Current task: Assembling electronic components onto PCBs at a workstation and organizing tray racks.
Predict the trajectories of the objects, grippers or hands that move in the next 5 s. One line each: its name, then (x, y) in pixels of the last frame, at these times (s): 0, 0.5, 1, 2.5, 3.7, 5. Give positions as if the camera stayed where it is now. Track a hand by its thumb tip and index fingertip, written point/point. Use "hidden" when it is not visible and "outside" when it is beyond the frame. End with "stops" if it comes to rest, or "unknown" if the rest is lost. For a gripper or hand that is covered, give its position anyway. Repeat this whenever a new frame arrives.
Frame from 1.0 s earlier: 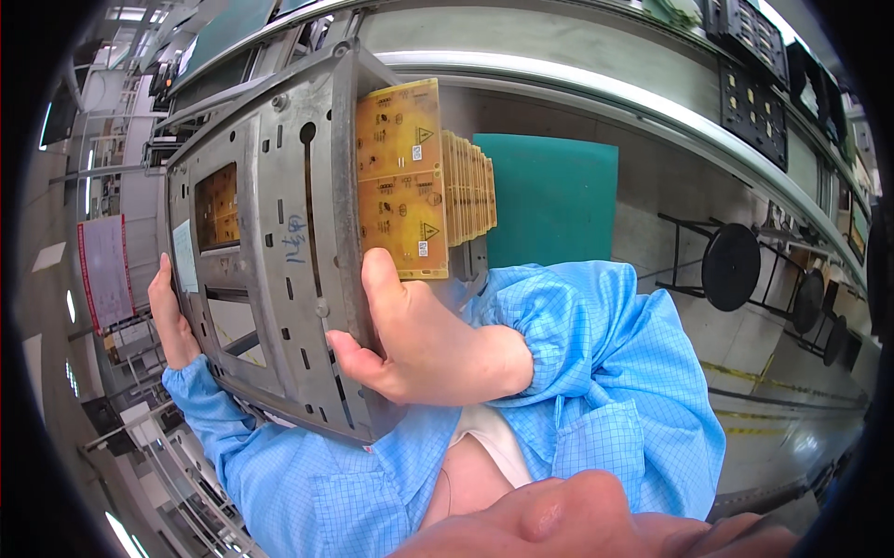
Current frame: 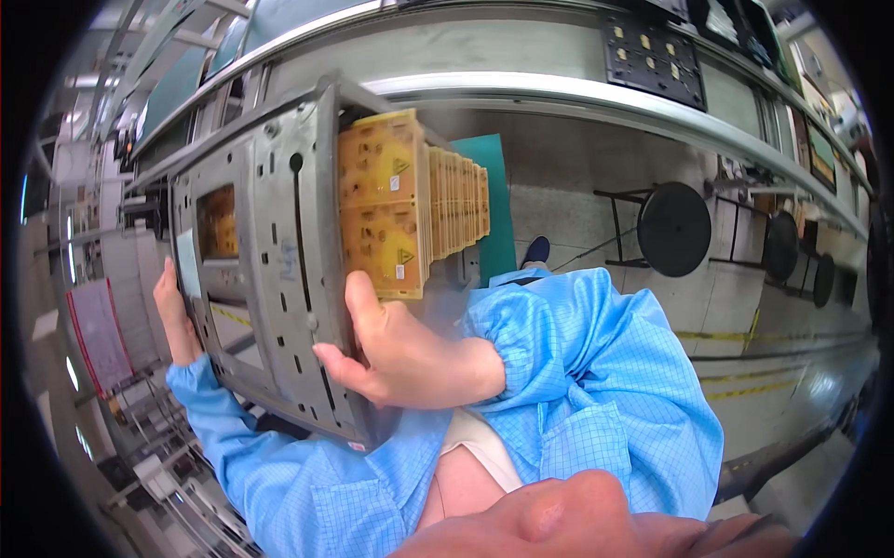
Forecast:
metal magazine rack of yellow PCBs: (300, 251) (400, 224) (369, 241) stops
left hand: (168, 257)/(183, 254) (160, 216)/(167, 215) (506, 325)/(478, 306) (477, 341)/(459, 325) (490, 320)/(488, 311) (607, 302)/(605, 302)
right hand: (321, 350)/(351, 297) (475, 202)/(473, 160) (580, 210)/(586, 214) (528, 225)/(531, 220) (698, 300)/(698, 302) (803, 187)/(799, 184)

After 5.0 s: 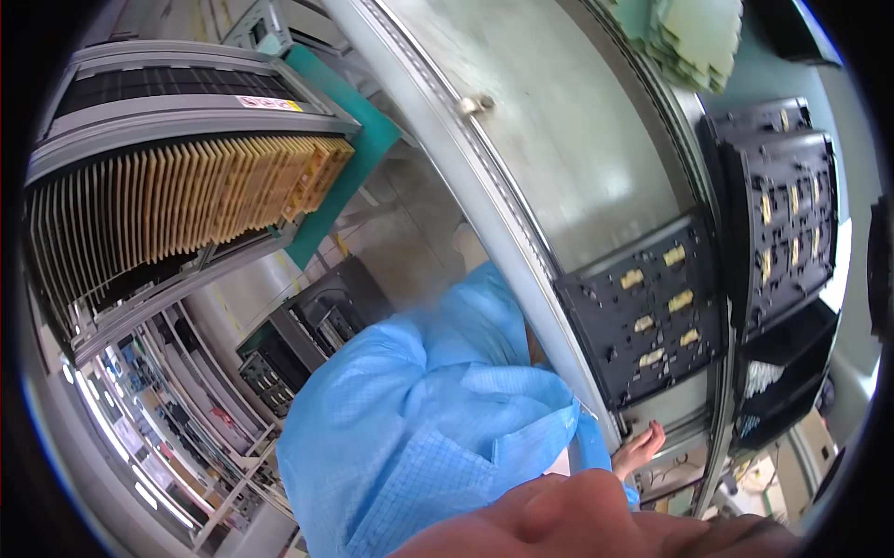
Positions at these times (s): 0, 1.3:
left hand: (446, 295)/(446, 292) outside
right hand: (652, 428)/(654, 422) (700, 214)/(697, 213)

